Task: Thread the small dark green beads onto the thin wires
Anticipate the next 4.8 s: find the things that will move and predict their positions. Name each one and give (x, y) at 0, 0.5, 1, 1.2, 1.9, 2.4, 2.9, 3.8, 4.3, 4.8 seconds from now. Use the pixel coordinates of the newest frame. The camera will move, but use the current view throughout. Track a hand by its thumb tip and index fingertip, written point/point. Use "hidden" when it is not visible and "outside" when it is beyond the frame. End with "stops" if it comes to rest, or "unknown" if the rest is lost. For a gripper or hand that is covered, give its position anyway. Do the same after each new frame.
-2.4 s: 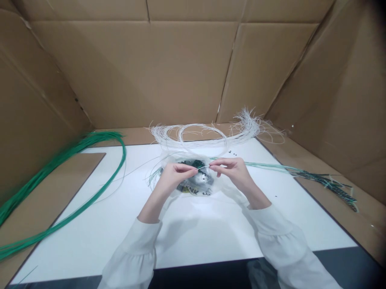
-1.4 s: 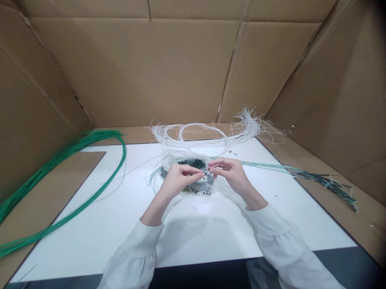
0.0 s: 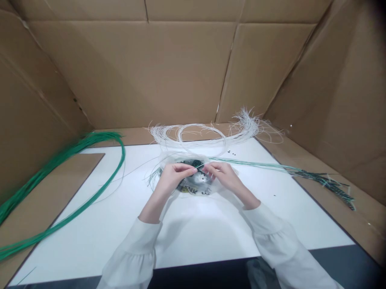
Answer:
right hand: (204, 169)/(202, 174) (205, 178)/(203, 184) (203, 179)/(201, 182) (205, 172)/(204, 172) (214, 165)/(212, 161) (215, 165)/(214, 160) (215, 165)/(214, 159) (210, 167)/(209, 162) (206, 171)/(204, 164) (205, 172)/(203, 166)

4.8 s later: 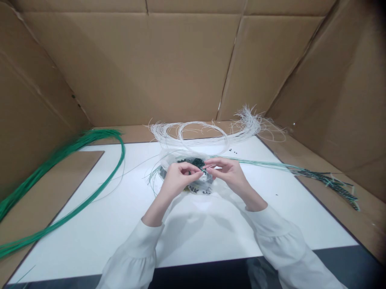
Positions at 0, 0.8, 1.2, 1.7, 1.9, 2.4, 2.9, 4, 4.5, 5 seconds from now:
thin white wire: (202, 170) (201, 172) (198, 171) (199, 172) (200, 172) (200, 173) (200, 172) (199, 171) (199, 170) (194, 163)
left hand: (203, 173)/(201, 175) (202, 173)/(201, 177) (197, 171)/(197, 175) (199, 173)/(200, 176) (201, 174)/(202, 176) (200, 176)/(201, 179) (200, 175)/(200, 178) (198, 173)/(199, 174) (200, 173)/(200, 176) (196, 166)/(196, 165)
right hand: (206, 171)/(204, 165) (204, 173)/(205, 175) (206, 168)/(208, 171) (204, 171)/(205, 174) (203, 171)/(205, 174) (206, 171)/(205, 174) (209, 168)/(209, 170) (205, 167)/(204, 163) (206, 164)/(204, 164) unknown

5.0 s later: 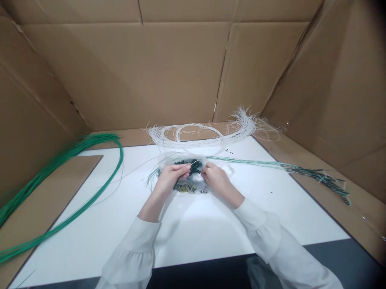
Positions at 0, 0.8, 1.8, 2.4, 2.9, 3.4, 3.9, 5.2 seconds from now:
thin white wire: (191, 165) (196, 164) (198, 165) (198, 166) (198, 166) (199, 166) (199, 167) (201, 170)
left hand: (192, 167)/(192, 166) (195, 167)/(196, 166) (196, 168)/(199, 167) (197, 169)/(200, 167) (197, 169)/(200, 168) (197, 169)/(200, 168) (197, 169)/(200, 170) (201, 174)/(204, 174)

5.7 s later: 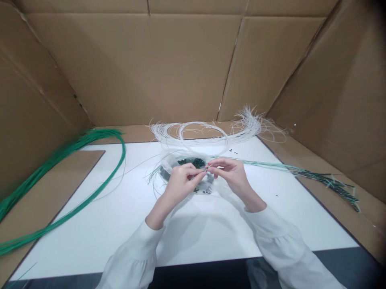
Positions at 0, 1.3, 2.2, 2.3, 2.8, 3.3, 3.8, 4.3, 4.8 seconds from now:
thin white wire: (205, 170) (199, 168) (201, 169) (201, 169) (189, 161) (194, 162) (199, 162) (206, 165) (206, 165)
left hand: (205, 174)/(208, 175) (199, 169)/(198, 166) (202, 173)/(201, 169) (203, 174)/(202, 170) (191, 164)/(191, 159) (196, 168)/(195, 159) (197, 169)/(200, 164) (201, 173)/(206, 168) (202, 174)/(206, 168)
right hand: (208, 170)/(209, 165) (208, 166)/(208, 166) (204, 171)/(204, 171) (203, 172)/(203, 172) (203, 171)/(199, 173) (200, 175)/(198, 179) (213, 161)/(212, 157) (217, 161)/(216, 156) (217, 162)/(217, 158)

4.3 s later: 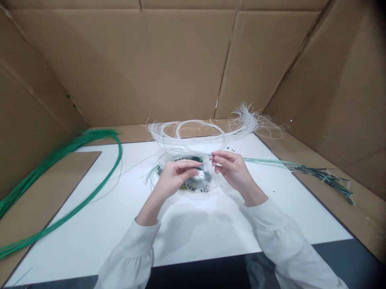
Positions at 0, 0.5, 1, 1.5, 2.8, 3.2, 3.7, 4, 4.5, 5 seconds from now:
right hand: (214, 159)/(212, 154) (214, 160)/(214, 156) (215, 159)/(215, 156) (215, 160)/(214, 157) (207, 165)/(206, 161) (206, 165)/(206, 161) (206, 165)/(205, 162) (205, 167)/(203, 161) (203, 167)/(201, 162) (204, 161)/(200, 165)

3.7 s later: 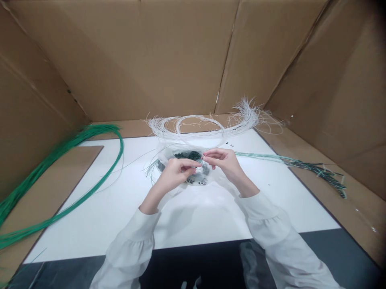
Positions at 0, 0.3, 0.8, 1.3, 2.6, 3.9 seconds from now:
left hand: (196, 171)/(203, 167) (196, 171)/(203, 167) (195, 170)/(197, 164) (192, 167)/(197, 163) (194, 165)/(197, 160) (197, 167)/(200, 162)
right hand: (204, 159)/(204, 157) (203, 161)/(202, 155) (201, 162)/(199, 157) (203, 155)/(199, 160) (207, 155)/(205, 151) (211, 154)/(209, 151)

